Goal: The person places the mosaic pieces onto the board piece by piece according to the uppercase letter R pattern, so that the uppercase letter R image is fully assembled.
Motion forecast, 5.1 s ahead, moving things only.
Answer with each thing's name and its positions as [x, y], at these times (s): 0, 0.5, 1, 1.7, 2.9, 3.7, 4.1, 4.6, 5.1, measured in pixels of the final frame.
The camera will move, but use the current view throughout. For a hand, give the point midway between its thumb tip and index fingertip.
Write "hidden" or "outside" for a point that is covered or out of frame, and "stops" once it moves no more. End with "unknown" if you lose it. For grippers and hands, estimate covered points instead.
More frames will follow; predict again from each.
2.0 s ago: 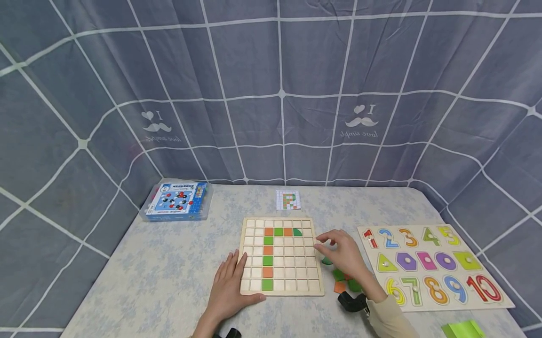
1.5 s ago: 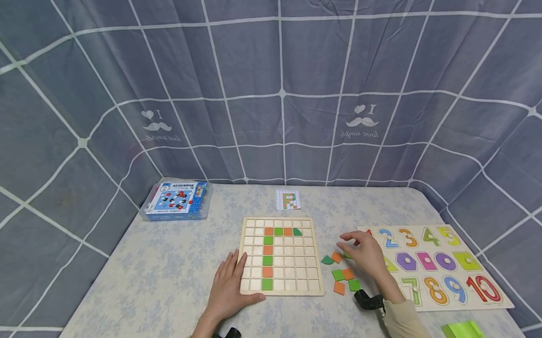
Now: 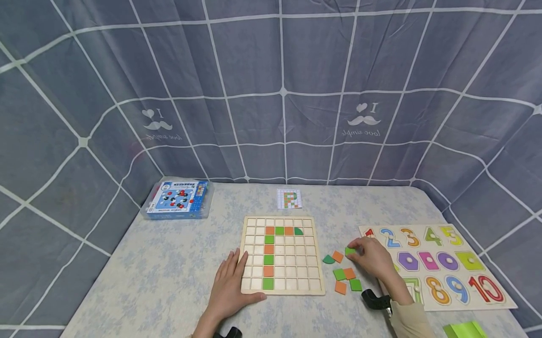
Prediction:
green square tile: [350, 252] [350, 251] [332, 242] [303, 239] stops
right hand: [346, 254] [346, 253] [329, 244] [300, 239] [297, 239] [302, 240] [316, 243] [324, 253] [323, 260]

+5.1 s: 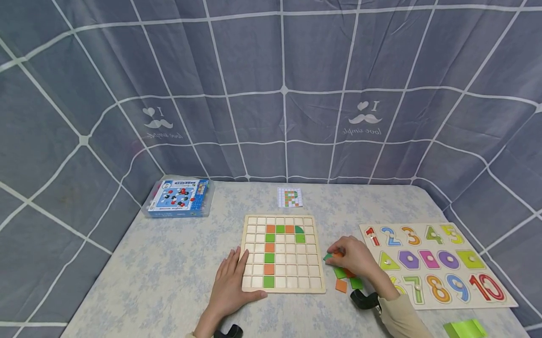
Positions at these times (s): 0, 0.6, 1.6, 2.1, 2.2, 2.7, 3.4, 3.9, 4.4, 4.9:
teal quarter-circle tile: [328, 257] [328, 257] [327, 258] [316, 247] [311, 245] [302, 247] stops
right hand: [324, 258] [325, 259] [324, 260] [312, 247] [308, 247] [296, 248] [295, 247] [296, 249] [302, 247] [329, 247]

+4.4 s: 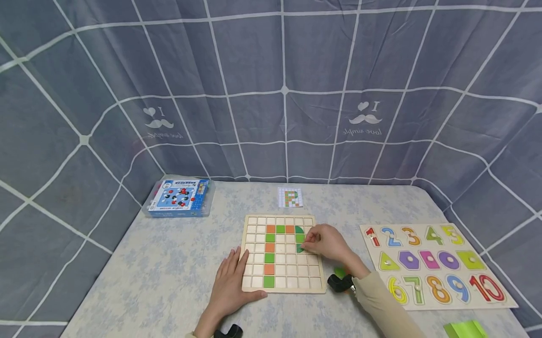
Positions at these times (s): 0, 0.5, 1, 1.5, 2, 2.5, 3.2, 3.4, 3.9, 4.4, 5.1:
green square tile: [340, 272] [340, 272] [340, 272] [340, 272] [338, 272] [338, 272] [339, 274] [336, 272] [312, 254] [287, 247] [280, 248]
right hand: [302, 247] [329, 247] [337, 261] [335, 269] [335, 273] [336, 274] [337, 275] [332, 273] [308, 256] [285, 248] [276, 247]

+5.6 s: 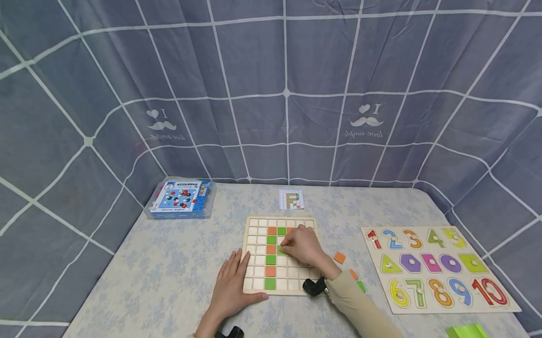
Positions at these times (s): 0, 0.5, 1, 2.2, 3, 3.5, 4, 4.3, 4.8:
orange square tile: [340, 257] [340, 257] [340, 257] [340, 257] [340, 257] [339, 255] [318, 248] [305, 246] [293, 248]
right hand: [277, 249] [278, 249] [292, 245] [331, 250] [333, 257] [333, 256] [313, 248] [299, 246] [287, 248]

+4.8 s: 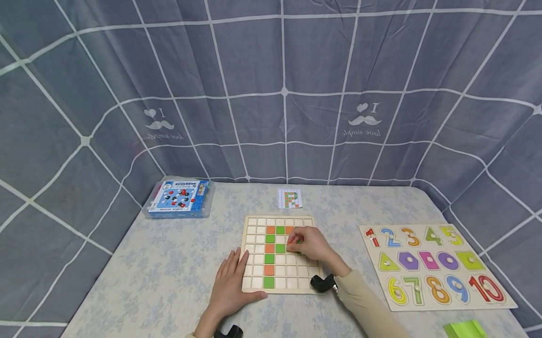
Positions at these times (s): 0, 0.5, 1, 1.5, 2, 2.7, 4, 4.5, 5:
orange square tile: [349, 274] [349, 274] [349, 274] [349, 274] [349, 274] [349, 274] [348, 271] [347, 268] [331, 261]
right hand: [286, 247] [285, 249] [287, 249] [310, 246] [333, 250] [343, 265] [343, 273] [342, 271] [325, 263]

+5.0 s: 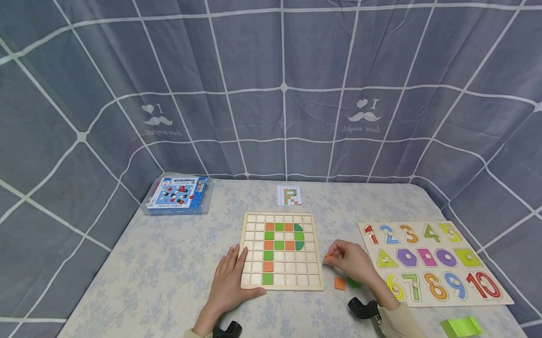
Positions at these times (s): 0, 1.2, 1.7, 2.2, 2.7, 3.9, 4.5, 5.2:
orange square tile: [329, 258] [279, 255] stops
right hand: [324, 260] [274, 256] [275, 255] [276, 257] [277, 259] [342, 271] [347, 284] [348, 285]

